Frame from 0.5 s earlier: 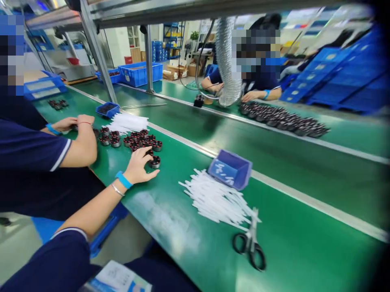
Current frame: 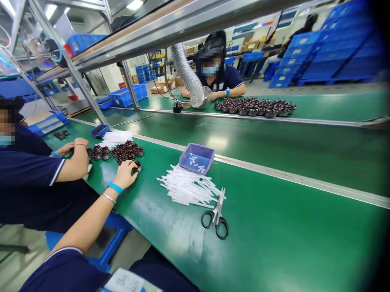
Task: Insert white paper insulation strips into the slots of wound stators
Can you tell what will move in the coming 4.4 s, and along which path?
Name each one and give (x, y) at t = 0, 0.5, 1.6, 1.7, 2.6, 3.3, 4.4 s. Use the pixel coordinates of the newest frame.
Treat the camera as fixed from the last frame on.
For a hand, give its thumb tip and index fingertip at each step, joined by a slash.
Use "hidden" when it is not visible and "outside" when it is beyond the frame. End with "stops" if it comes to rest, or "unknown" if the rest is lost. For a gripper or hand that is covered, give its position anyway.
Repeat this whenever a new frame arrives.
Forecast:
wound stator: (136, 167) (137, 171) (201, 214) (201, 214) (199, 218) (190, 213) (182, 199)
left hand: (138, 172)/(139, 168) (143, 175)/(139, 169) (197, 209)/(204, 203) (196, 209)/(203, 205) (190, 212)/(197, 209) (183, 208)/(188, 202) (177, 194)/(187, 193)

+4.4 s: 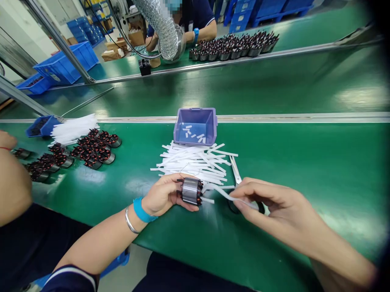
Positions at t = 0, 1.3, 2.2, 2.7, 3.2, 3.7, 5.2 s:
wound stator: (191, 191) (206, 208) (210, 210) (209, 208) (163, 174) (167, 188) (197, 214)
white paper strip: (227, 195) (224, 208) (199, 209) hidden hidden hidden hidden
left hand: (186, 191)/(197, 183) (197, 209)/(204, 199) (191, 215)/(207, 204) (195, 213)/(201, 201) (173, 183)/(170, 166) (177, 193)/(176, 179) (189, 214)/(193, 205)
right hand: (236, 199)/(236, 206) (206, 205)/(209, 208) (207, 207)/(216, 209) (207, 202)/(223, 210) (196, 199)/(196, 198) (196, 195)/(195, 198) (193, 210)/(207, 217)

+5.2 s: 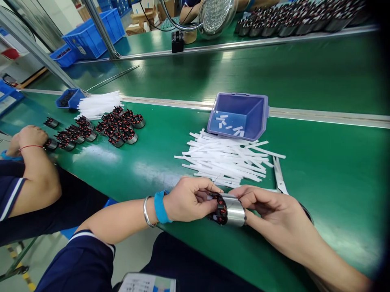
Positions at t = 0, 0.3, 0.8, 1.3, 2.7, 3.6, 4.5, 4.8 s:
wound stator: (228, 210) (211, 194) (193, 172) (199, 181) (224, 205) (190, 169) (228, 200) (224, 202)
white paper strip: hidden hidden hidden (244, 181) (244, 217) hidden hidden hidden
left hand: (217, 208)/(221, 200) (206, 197)/(209, 157) (204, 182)/(201, 163) (208, 190)/(210, 170) (216, 206)/(221, 196) (204, 175)/(196, 159) (222, 208)/(231, 184) (217, 203)/(232, 191)
right hand: (227, 206)/(241, 216) (241, 201)/(242, 197) (233, 185)/(229, 187) (247, 190)/(246, 196) (225, 205)/(227, 205) (227, 187)/(225, 192) (228, 201)/(237, 198) (227, 201)/(233, 201)

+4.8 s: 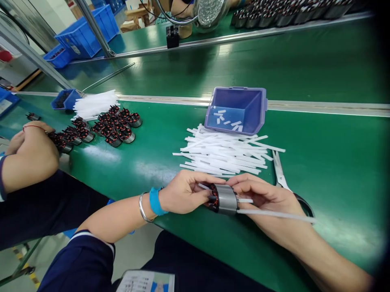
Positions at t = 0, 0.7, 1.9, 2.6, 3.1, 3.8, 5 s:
wound stator: (223, 199) (220, 206) (195, 187) (222, 198) (244, 203) (239, 204) (380, 159)
white paper strip: (245, 200) (241, 209) hidden hidden hidden hidden hidden
white paper strip: hidden hidden (259, 201) (274, 201) (263, 196) (276, 204) hidden
left hand: (216, 200)/(230, 187) (206, 204)/(224, 193) (209, 194)/(220, 179) (218, 199)/(226, 188) (217, 203)/(215, 199) (213, 205)/(220, 199) (130, 145)/(127, 139)
right hand: (226, 197)/(231, 197) (229, 200)/(240, 208) (246, 204)/(249, 211) (229, 200)/(235, 198) (227, 202)/(234, 208) (233, 202)/(244, 210) (231, 186)/(235, 179)

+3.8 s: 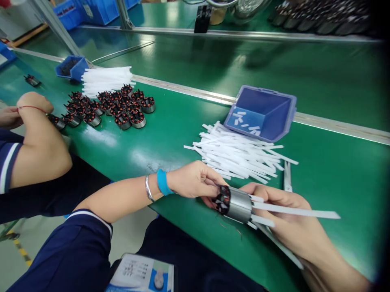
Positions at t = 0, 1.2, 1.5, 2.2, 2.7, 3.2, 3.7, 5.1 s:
wound stator: (234, 204) (383, 184) stops
wound stator: (137, 120) (135, 119) (167, 129) (250, 179) (258, 196) (247, 201) (254, 204) (218, 173)
white paper strip: hidden hidden hidden (290, 203) (285, 203) (226, 189) hidden hidden
left hand: (224, 202)/(231, 197) (138, 129)/(136, 123) (172, 139)/(167, 134) (274, 185)/(248, 158) (249, 197)/(256, 177) (233, 195)/(241, 189) (239, 202)/(238, 195) (230, 175)/(230, 164)
right hand: (246, 202)/(253, 211) (246, 186)/(252, 180) (206, 167)/(206, 169) (271, 192)/(269, 195) (255, 192)/(259, 195) (244, 196)/(246, 198) (250, 201)/(257, 206) (263, 183)/(266, 188)

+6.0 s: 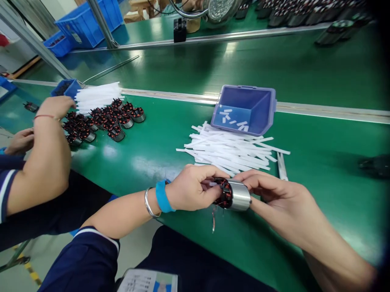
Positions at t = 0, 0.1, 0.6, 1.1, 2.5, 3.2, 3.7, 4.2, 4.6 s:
wound stator: (233, 195) (234, 198) (229, 191) (196, 151) (226, 186) (233, 193) (207, 154) (199, 161) (209, 179)
left hand: (220, 193)/(232, 184) (220, 194)/(230, 188) (219, 190)/(226, 180) (211, 156)/(199, 143) (216, 184)/(229, 175) (214, 192)/(232, 183) (214, 160)/(210, 149) (214, 173)/(209, 158) (219, 184)/(221, 172)
right hand: (233, 193)/(241, 198) (231, 195)/(243, 202) (239, 188)/(248, 193) (209, 173)/(208, 169) (231, 187)/(232, 179) (233, 189)/(240, 191) (234, 174)/(235, 173) (216, 182)/(214, 182) (254, 195)/(257, 198)

